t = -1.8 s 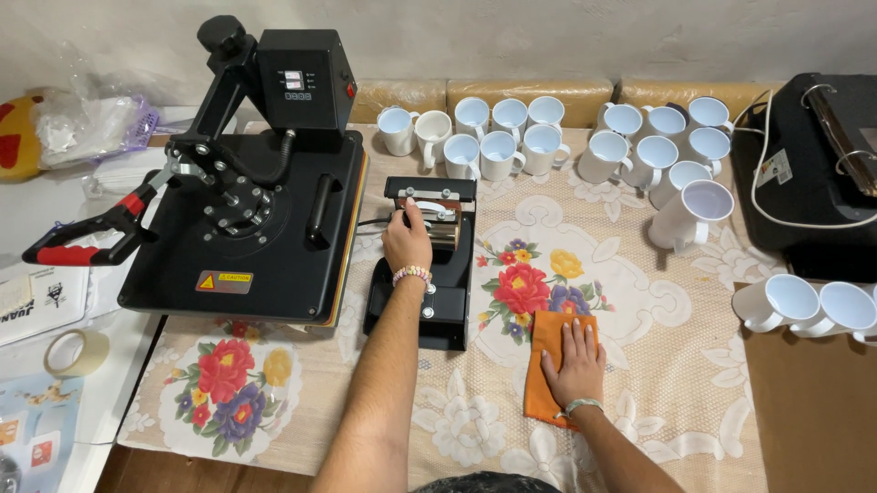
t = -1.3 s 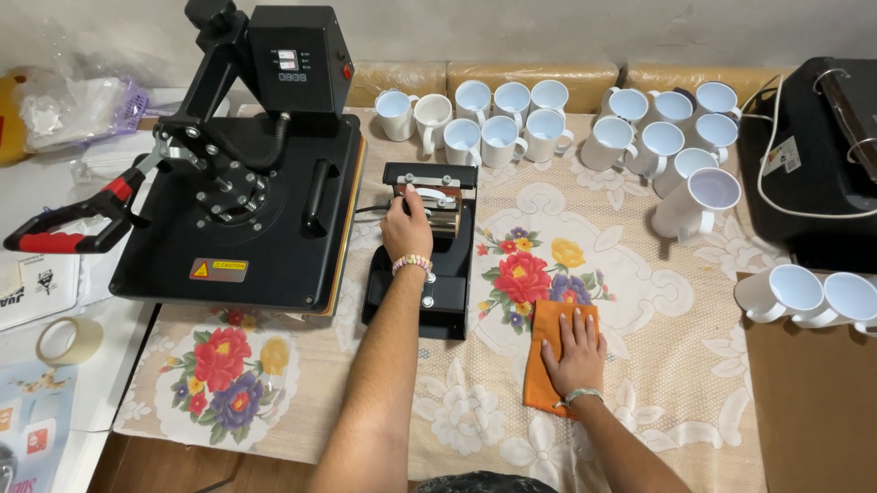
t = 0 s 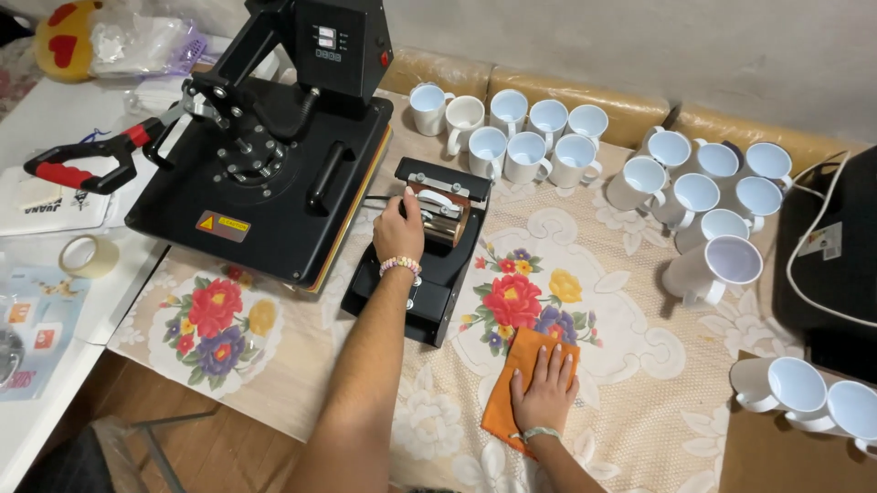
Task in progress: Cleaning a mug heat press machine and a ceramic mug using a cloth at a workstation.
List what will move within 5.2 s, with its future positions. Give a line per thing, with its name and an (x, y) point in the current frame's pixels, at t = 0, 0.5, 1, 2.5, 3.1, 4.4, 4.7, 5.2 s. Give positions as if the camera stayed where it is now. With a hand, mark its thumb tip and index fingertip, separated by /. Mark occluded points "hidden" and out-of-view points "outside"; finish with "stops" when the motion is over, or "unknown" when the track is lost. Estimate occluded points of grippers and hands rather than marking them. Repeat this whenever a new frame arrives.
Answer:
left hand: (408, 192)/(415, 211) (408, 194)/(415, 211) (407, 193)/(416, 211) (416, 208)/(416, 222) stops

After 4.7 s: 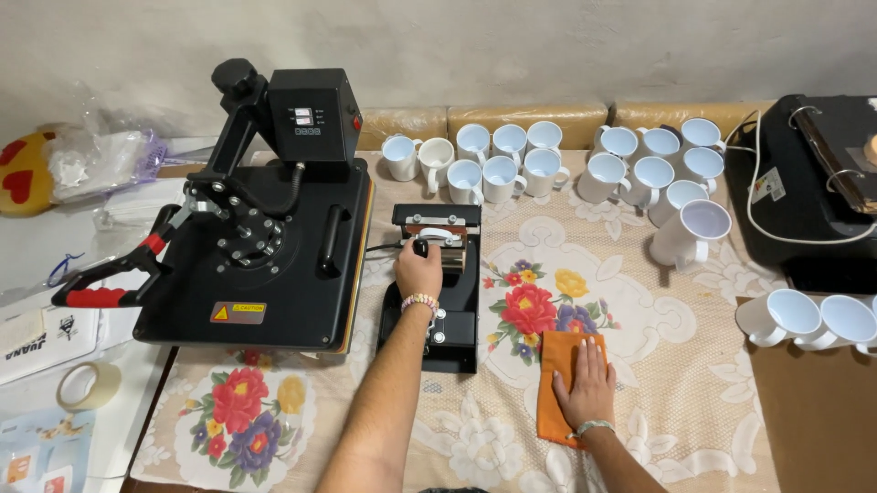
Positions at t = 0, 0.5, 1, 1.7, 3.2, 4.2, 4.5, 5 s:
left hand: (433, 247)/(414, 239) (431, 248)/(430, 255) (429, 250)/(430, 257) (432, 249)/(429, 254) (432, 247)/(413, 239) (430, 248)/(430, 258) stops

